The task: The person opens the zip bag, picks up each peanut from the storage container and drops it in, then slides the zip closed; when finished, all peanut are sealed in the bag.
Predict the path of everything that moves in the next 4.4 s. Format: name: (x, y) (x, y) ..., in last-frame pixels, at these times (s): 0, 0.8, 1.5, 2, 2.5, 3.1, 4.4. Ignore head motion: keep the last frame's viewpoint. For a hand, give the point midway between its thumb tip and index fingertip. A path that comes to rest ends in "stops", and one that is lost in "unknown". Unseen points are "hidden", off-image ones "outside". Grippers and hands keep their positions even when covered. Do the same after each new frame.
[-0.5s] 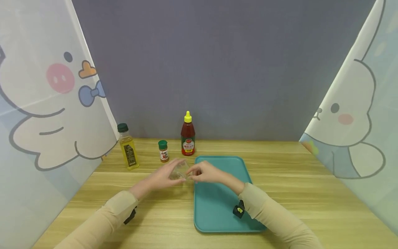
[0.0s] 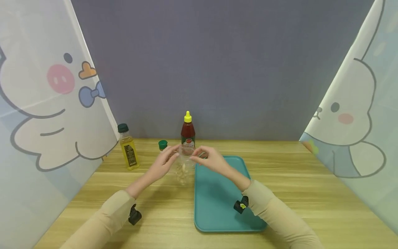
clear zip bag with peanuts: (183, 167) (217, 168) (212, 172) (212, 172) (214, 172) (213, 171) (177, 186)
left hand: (178, 151) (206, 158) (206, 160) (206, 161) (206, 160) (202, 160) (164, 170)
right hand: (190, 161) (226, 154) (211, 160) (211, 161) (218, 161) (225, 162) (186, 169)

